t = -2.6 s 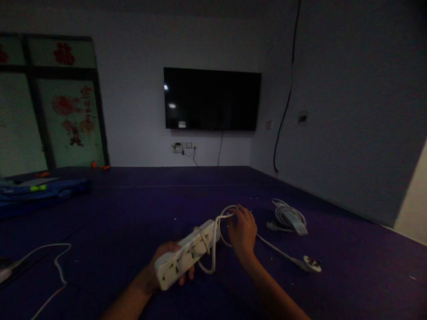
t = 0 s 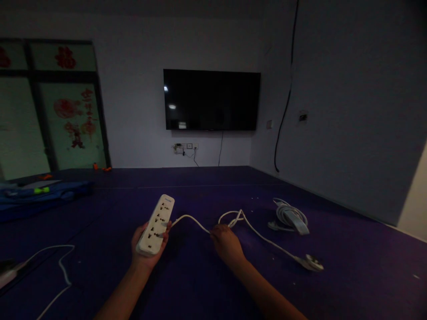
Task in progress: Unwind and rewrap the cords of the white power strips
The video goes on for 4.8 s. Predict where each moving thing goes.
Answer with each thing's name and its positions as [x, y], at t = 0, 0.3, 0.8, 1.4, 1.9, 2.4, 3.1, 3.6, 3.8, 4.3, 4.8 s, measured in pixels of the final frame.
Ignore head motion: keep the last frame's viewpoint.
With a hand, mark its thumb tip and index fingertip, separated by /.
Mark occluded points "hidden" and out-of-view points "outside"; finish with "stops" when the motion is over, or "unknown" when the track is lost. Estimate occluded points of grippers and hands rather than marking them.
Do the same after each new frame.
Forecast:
white power strip with cord: [156, 226] [163, 228] [183, 250] [187, 258] [182, 257] [175, 251] [159, 253] [152, 252] [151, 252] [151, 241] [145, 241]
left hand: [152, 225]/[160, 212] [158, 227]/[167, 215] [177, 247]/[194, 247] [187, 255]/[198, 234] [189, 242]/[195, 238] [179, 235]/[192, 243] [171, 234]/[172, 231] [166, 235]/[165, 229] [164, 238]/[164, 227] [161, 242]/[162, 220] [186, 241]/[189, 228]
right hand: [215, 236]/[209, 237] [209, 232]/[201, 225] [203, 229]/[197, 236] [205, 227]/[201, 236] [205, 227]/[205, 242] [207, 238]/[201, 221] [226, 223]/[219, 220] [226, 221]/[221, 221] [224, 223]/[219, 222] [223, 223]/[217, 221] [216, 226]/[211, 224]

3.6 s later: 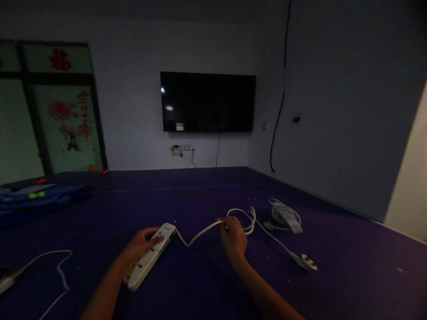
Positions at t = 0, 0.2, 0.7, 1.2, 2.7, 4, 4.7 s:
white power strip with cord: [151, 255] [150, 255] [150, 244] [144, 244] [141, 245] [145, 244] [145, 249]
left hand: [164, 237]/[163, 231] [163, 241]/[162, 229] [160, 245]/[160, 222] [184, 243]/[187, 230] [160, 227]/[166, 233] [181, 231]/[192, 232] [194, 247]/[200, 240]
right hand: [223, 222]/[218, 222] [221, 224]/[216, 223] [220, 224]/[214, 222] [214, 228]/[209, 225] [234, 229]/[231, 233] [201, 236]/[198, 219] [188, 257]/[180, 235]

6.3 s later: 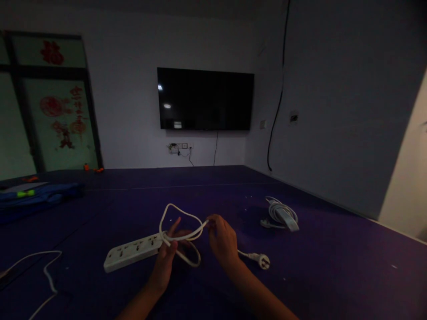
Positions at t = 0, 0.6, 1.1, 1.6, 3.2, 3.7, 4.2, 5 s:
left hand: [174, 239]/[181, 223] [190, 257]/[187, 228] [193, 270]/[205, 260] [201, 280]/[220, 275] [208, 291]/[213, 254] [204, 311]/[216, 258] [193, 247]/[199, 256] [199, 252]/[200, 254]
right hand: [214, 225]/[207, 224] [212, 228]/[205, 231] [199, 233]/[194, 223] [201, 236]/[197, 224] [206, 253]/[200, 254] [205, 254]/[202, 258] [200, 246]/[190, 243] [216, 211]/[208, 211]

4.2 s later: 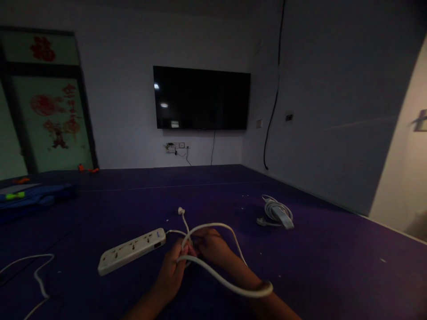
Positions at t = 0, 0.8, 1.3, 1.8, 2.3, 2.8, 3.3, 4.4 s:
white power strip with cord: [132, 250] [132, 250] [132, 250] [133, 247] [133, 244] [132, 241] [132, 238] [138, 231]
left hand: [189, 247]/[195, 256] [195, 252]/[197, 253] [190, 259]/[197, 259] [181, 252]/[196, 241] [177, 252]/[186, 249] [173, 247]/[172, 244] [174, 242]/[176, 244] [173, 239]/[176, 237]
right hand: [196, 245]/[187, 242] [212, 210]/[204, 210] [219, 205]/[210, 212] [232, 199]/[230, 203] [219, 209]/[214, 218] [201, 226]/[198, 246] [192, 239]/[190, 263] [199, 245]/[186, 232]

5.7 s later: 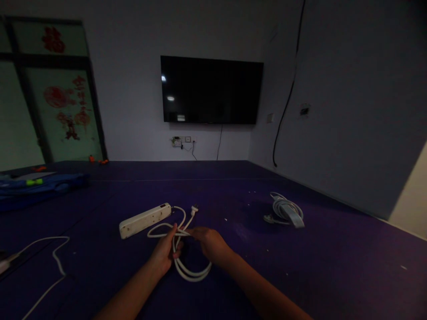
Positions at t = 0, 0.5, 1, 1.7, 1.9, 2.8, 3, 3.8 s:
left hand: [180, 224]/[183, 232] [179, 227]/[181, 234] [182, 228]/[184, 233] [189, 228]/[191, 238] [189, 229]/[188, 240] [180, 227]/[182, 225] [177, 228]/[186, 222] [183, 233]/[187, 217]
right hand: [201, 245]/[182, 232] [193, 248]/[185, 227] [192, 249]/[185, 223] [194, 240]/[184, 237] [195, 240]/[185, 236] [197, 234]/[189, 231] stops

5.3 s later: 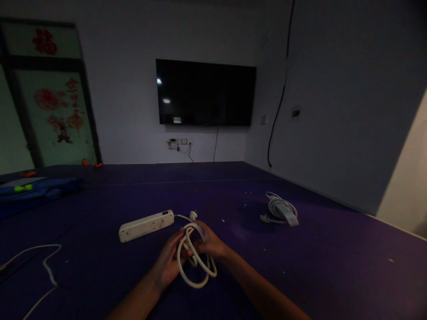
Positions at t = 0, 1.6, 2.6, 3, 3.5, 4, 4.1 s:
left hand: [187, 231]/[188, 233] [192, 234]/[190, 242] unknown
right hand: [188, 255]/[190, 230] [185, 258]/[187, 234] [195, 228]/[191, 220] [194, 245]/[188, 225] [194, 245]/[183, 241] [199, 233]/[192, 234] [199, 230]/[194, 234]

